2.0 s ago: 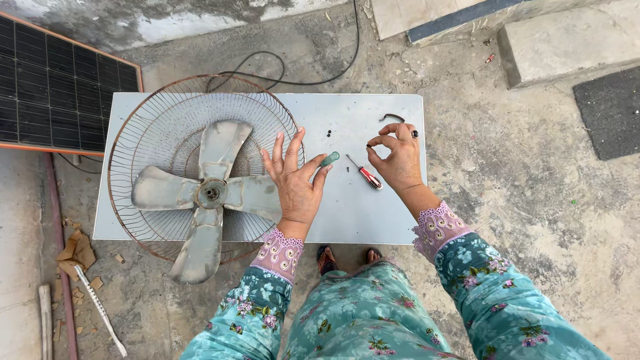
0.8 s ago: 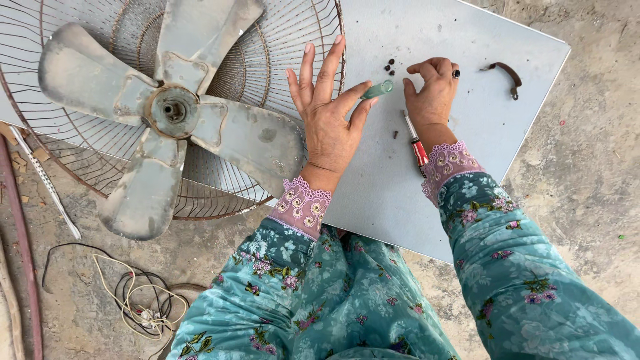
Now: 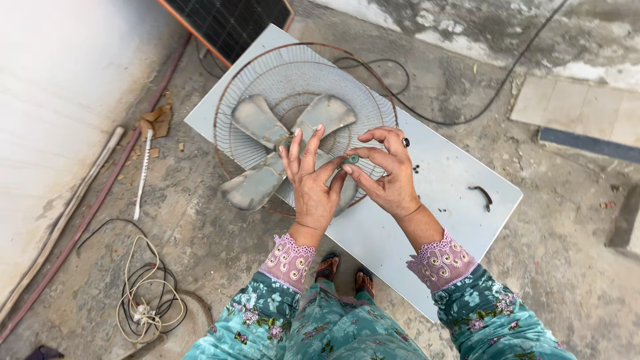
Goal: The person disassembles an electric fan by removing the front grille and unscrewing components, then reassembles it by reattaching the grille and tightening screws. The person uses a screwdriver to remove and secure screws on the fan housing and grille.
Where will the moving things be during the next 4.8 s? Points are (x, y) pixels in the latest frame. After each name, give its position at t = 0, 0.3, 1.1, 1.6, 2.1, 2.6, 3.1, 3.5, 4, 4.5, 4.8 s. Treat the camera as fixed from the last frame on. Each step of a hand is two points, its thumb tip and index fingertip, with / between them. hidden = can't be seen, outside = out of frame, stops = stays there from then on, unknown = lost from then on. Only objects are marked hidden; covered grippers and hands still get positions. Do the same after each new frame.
small green screwdriver: (352, 159) (260, 191) outside outside (14, 353) (282, 252) (404, 234) (422, 217) (419, 221) hidden hidden
left hand: (346, 171)/(347, 160) (265, 206)/(261, 197) outside outside outside (262, 275)/(256, 249) (372, 242)/(369, 212) (392, 225)/(392, 196) (389, 225)/(387, 199) (340, 221)/(333, 191) (270, 230)/(251, 198)
right hand: (346, 170)/(349, 152) (259, 206)/(251, 189) outside outside (37, 352)/outside (272, 264)/(271, 249) (395, 239)/(403, 234) (415, 222)/(421, 224) (417, 219)/(426, 218) (368, 204)/(385, 183) (300, 206)/(312, 174)

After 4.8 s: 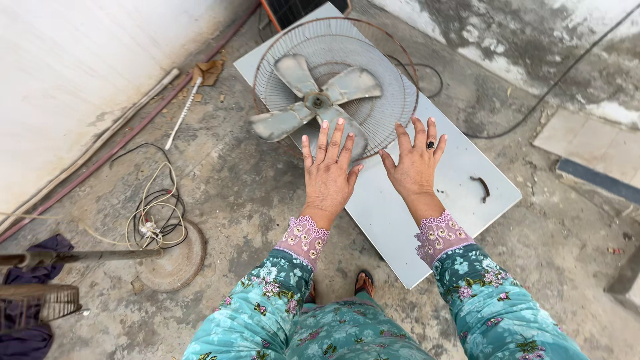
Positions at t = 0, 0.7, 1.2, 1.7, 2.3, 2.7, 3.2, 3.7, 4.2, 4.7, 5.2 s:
rusty wire fan grille with centre hole: (35, 305) (35, 305) (35, 305) (35, 305) (35, 305) outside outside outside (100, 276) (186, 231) (239, 175)
left hand: (361, 166)/(351, 135) (179, 219)/(134, 190) outside outside outside outside outside outside outside outside (62, 88)/(64, 84)
right hand: (381, 154)/(398, 126) (203, 184)/(194, 140) outside outside outside outside outside outside (52, 289)/(45, 271) (140, 222)/(135, 219) (216, 95)/(212, 99)

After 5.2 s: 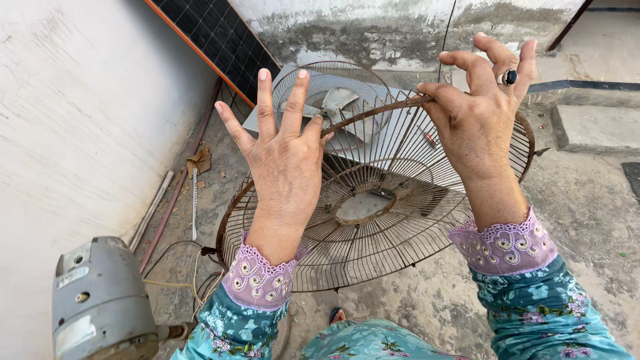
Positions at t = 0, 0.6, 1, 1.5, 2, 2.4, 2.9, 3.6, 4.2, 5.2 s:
rusty wire fan grille with centre hole: (364, 205) (348, 89) (355, 32) outside outside outside outside outside outside outside
left hand: (319, 134)/(320, 131) (301, 24)/(306, 37) outside outside outside outside outside outside outside outside
right hand: (421, 100)/(424, 101) (414, 25)/(414, 27) outside outside outside outside outside outside outside outside

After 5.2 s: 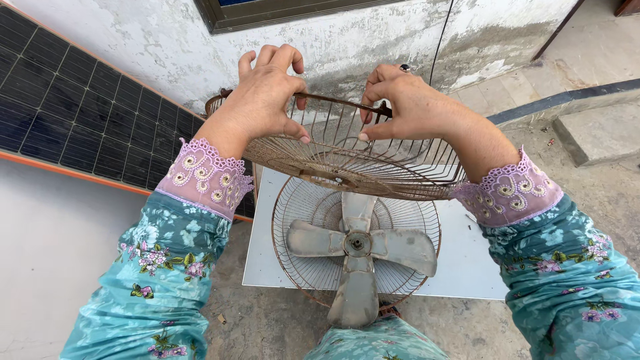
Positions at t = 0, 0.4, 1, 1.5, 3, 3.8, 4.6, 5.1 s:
rusty wire fan grille with centre hole: (335, 155) (328, 170) outside outside outside stops
left hand: (303, 148)/(299, 111) (312, 165)/(300, 136) (306, 285)/(299, 262) (298, 350)/(290, 337) outside/(307, 331) outside/(319, 346) outside/(340, 338) outside/(358, 318)
right hand: (362, 143)/(365, 120) (369, 170)/(379, 137) (350, 293)/(356, 267) outside/(343, 351) outside/(377, 348) outside outside outside/(413, 356)

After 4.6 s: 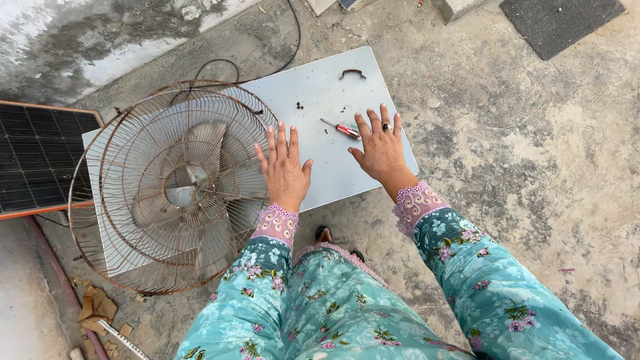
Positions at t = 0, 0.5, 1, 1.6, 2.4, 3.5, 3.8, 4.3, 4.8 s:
red and white screwdriver: (344, 130) (344, 130) (344, 130) (319, 140) (163, 293) outside outside outside outside
left hand: (312, 162)/(293, 126) (315, 141)/(298, 101) (313, 131)/(299, 91) (295, 155)/(299, 126) (156, 343)/(132, 344) outside outside outside outside
right hand: (350, 151)/(359, 115) (352, 145)/(356, 115) (347, 135)/(353, 117) (323, 142)/(325, 134) (142, 359)/(119, 336) outside outside outside outside

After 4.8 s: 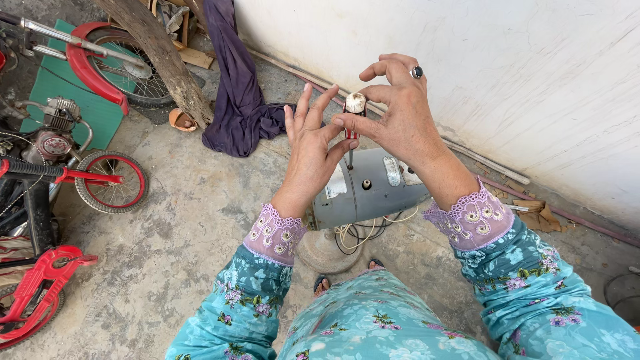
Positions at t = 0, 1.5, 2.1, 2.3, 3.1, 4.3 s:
red and white screwdriver: (353, 120) (358, 122) (359, 123) (360, 123) (368, 119) (374, 119)
left hand: (359, 144)/(349, 137) (370, 143)/(361, 128) (372, 146)/(359, 135) (374, 147)/(361, 130) (378, 147)/(367, 135) (384, 143)/(373, 130)
right hand: (339, 125)/(358, 110) (352, 125)/(351, 103) (353, 123)/(351, 101) (352, 126)/(364, 104) (363, 119)/(379, 96) (364, 118)/(380, 99)

